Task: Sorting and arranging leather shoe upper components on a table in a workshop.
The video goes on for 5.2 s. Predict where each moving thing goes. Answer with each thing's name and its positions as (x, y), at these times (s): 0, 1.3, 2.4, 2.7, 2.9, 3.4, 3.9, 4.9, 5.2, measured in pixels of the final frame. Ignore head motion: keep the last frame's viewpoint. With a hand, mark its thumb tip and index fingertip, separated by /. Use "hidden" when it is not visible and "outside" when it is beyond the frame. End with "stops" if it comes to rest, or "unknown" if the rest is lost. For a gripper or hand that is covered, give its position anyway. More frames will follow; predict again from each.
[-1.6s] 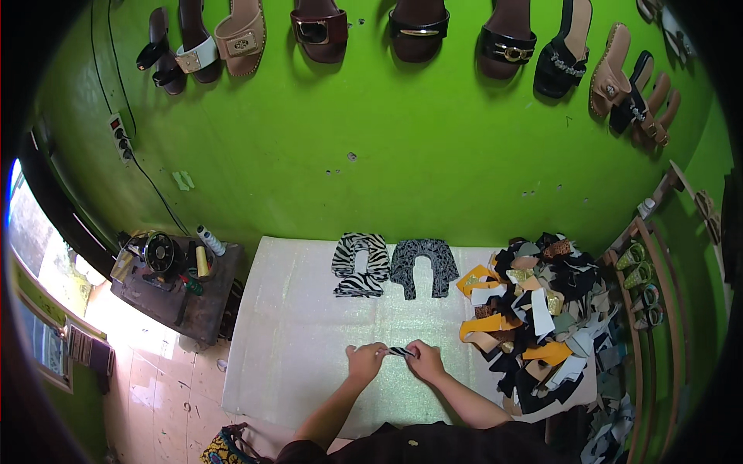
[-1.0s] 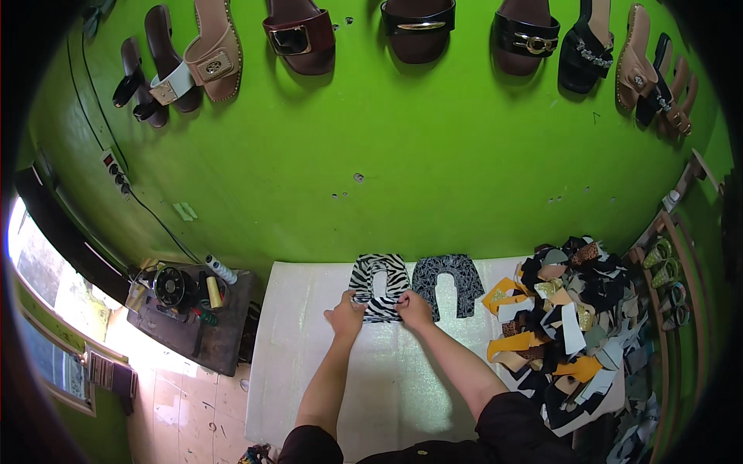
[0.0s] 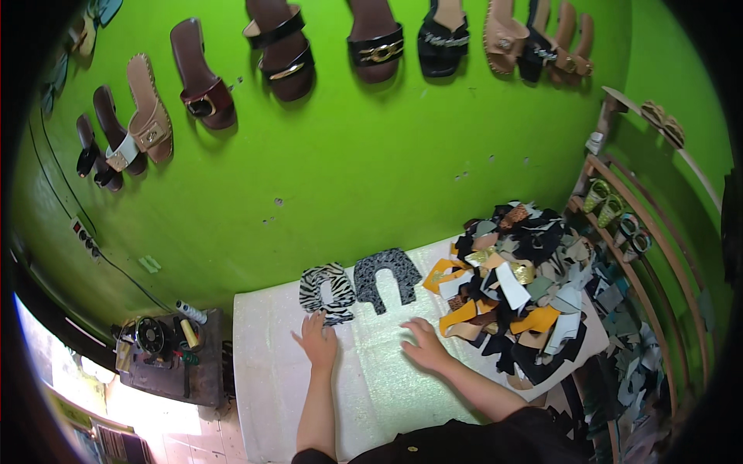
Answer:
green U-shaped leather upper: hidden hidden hidden hidden hidden hidden (565, 258) (595, 270) (511, 350)
left hand: (329, 332)/(325, 317) (473, 337)/(467, 329) (549, 284)/(538, 271) (530, 273)/(524, 276) (520, 281)/(519, 277) (548, 292)/(544, 279) (526, 285)/(520, 270) (531, 283)/(525, 279) (479, 360)/(449, 348)
right hand: (404, 345)/(403, 327) (563, 279)/(571, 257) (557, 275)/(558, 267) (569, 266)/(568, 260) (567, 279)/(564, 269) (553, 292)/(547, 287) (568, 258)/(564, 256) (577, 253)/(575, 238) (502, 349)/(490, 329)

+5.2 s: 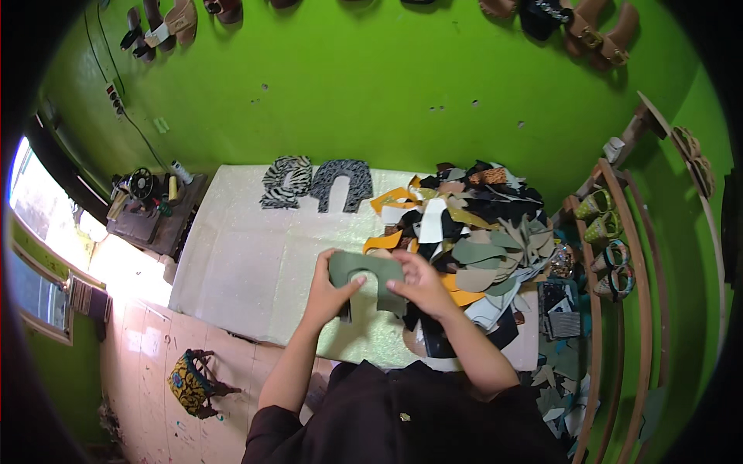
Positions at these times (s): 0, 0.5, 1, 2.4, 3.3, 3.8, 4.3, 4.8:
green U-shaped leather upper: (366, 264) (330, 297) (349, 307) stops
bunch of green U-shaped leather uppers: hidden hidden hidden (509, 239) (556, 201) (541, 205) (546, 224) (534, 220)
left hand: (362, 279)/(339, 251) (335, 315)/(324, 292) (343, 316)/(337, 301) (498, 252)/(500, 233) (473, 247)/(459, 248) (508, 197)/(506, 181) (487, 220)/(486, 203) (519, 224)/(519, 225)
right hand: (390, 282)/(391, 257) (361, 323)/(361, 301) (378, 313)/(375, 300) (525, 235)/(522, 231) (583, 189)/(579, 182) (557, 187)/(551, 173) (561, 210)/(556, 198) (549, 221)/(550, 199)

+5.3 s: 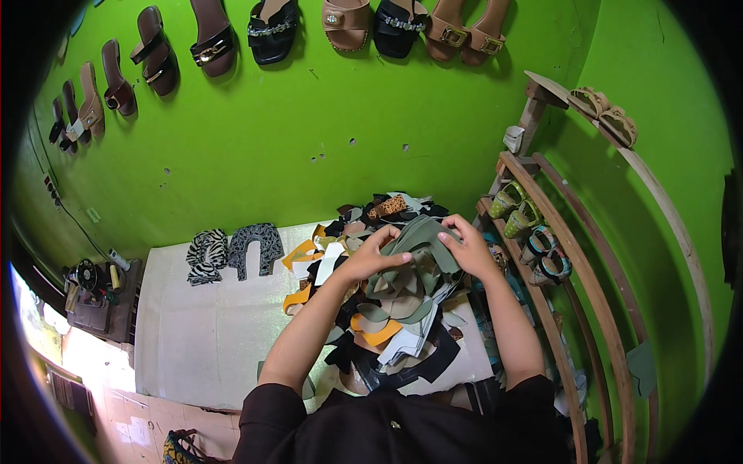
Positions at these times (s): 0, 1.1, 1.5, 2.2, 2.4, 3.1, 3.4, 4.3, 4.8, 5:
bunch of green U-shaped leather uppers: (420, 233) (410, 245) (399, 235) (428, 238) (413, 259) (248, 329) (243, 360) (256, 359) (269, 361) (269, 361)
left hand: (409, 246)/(405, 245) (396, 250)/(400, 247) (379, 238)/(387, 226) (405, 254)/(404, 224) (399, 255)/(407, 209) (250, 343)/(290, 342) (228, 379)/(273, 373) (281, 380)/(266, 359) (287, 377)/(276, 360) (280, 358)/(275, 347)
right hand: (439, 237)/(441, 233) (428, 260)/(424, 252) (428, 266)/(421, 257) (450, 255)/(444, 249) (434, 259)/(427, 256) (293, 316)/(289, 310) (299, 351)/(297, 342) (303, 383)/(298, 361) (319, 351)/(316, 340) (396, 282)/(391, 270)

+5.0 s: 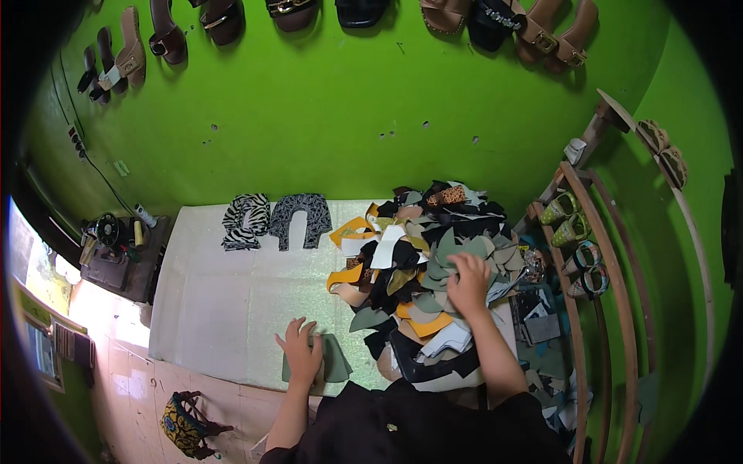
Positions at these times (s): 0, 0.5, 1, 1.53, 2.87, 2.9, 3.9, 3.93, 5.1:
green U-shaped leather upper: (456, 252) (471, 259) (460, 283) (394, 310) (312, 342) stops
beige leather piece: hidden hidden hidden hidden hidden hidden (486, 253) (486, 253) (422, 284)
left hand: (317, 338)/(313, 326) (434, 296)/(433, 286) (435, 262)/(446, 261) (376, 290)/(360, 261) (297, 352)/(287, 338) (295, 353)/(283, 338) (437, 313)/(435, 291) (441, 314)/(438, 288) (438, 276)/(426, 270)
right hand: (452, 275)/(450, 262) (480, 270)/(483, 253) (454, 303)/(458, 269) (405, 312)/(411, 308) (335, 348)/(337, 331) (335, 350)/(335, 331) (498, 263)/(494, 259) (496, 263)/(492, 259) (472, 315)/(471, 281)

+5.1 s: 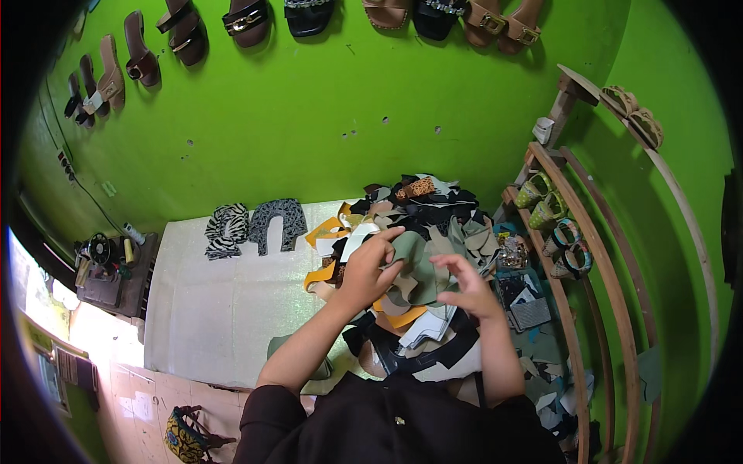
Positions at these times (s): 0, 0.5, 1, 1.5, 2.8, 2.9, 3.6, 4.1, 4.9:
green U-shaped leather upper: (410, 253) (335, 341) (300, 376) (290, 340) stops
green U-shaped leather upper: hidden hidden hidden hidden (215, 337) (218, 335) (146, 338) (183, 354) (200, 352)
small green leaf-shaped leather piece: hidden hidden hidden hidden (278, 295) (311, 322) (354, 359) (357, 333) (357, 333)
left hand: (401, 262)/(386, 256) (324, 359)/(298, 303) (293, 383)/(290, 380) (285, 336)/(274, 326) (292, 332)/(283, 320) (287, 342)/(283, 336) (222, 348)/(231, 349) (258, 342)/(261, 340) (264, 359)/(263, 353)
right hand: (439, 298)/(436, 265) (353, 335)/(340, 331) (313, 371)/(304, 365) (348, 315)/(345, 303) (312, 353)/(287, 320) (320, 341)/(311, 322) (354, 373)/(366, 365) (268, 374)/(269, 341) (280, 388)/(285, 349)

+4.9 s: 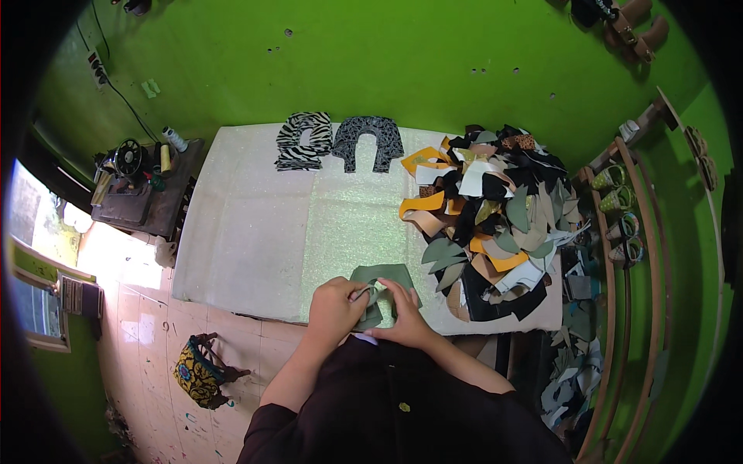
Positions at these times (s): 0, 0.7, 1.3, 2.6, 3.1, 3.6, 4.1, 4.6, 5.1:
green U-shaped leather upper: (367, 291) (380, 272) (472, 288) stops
green leather piece with beige backing: hidden hidden hidden (575, 190) (564, 196) (561, 158) (553, 188) (590, 176) (521, 241)
left hand: (366, 294)/(364, 286) (363, 279)/(359, 279) (380, 293)/(373, 270) (535, 205)/(537, 186) (554, 181)/(555, 172) (546, 148)/(546, 145) (569, 188)/(573, 173) (572, 163)/(568, 160) (517, 240)/(521, 237)
right hand: (369, 328)/(381, 283) (404, 283)/(408, 276) (416, 295)/(414, 278) (583, 179)/(576, 175) (565, 186)/(567, 181) (546, 201)/(549, 183) (544, 184)/(543, 172) (595, 190)/(591, 187) (515, 201)/(517, 183)

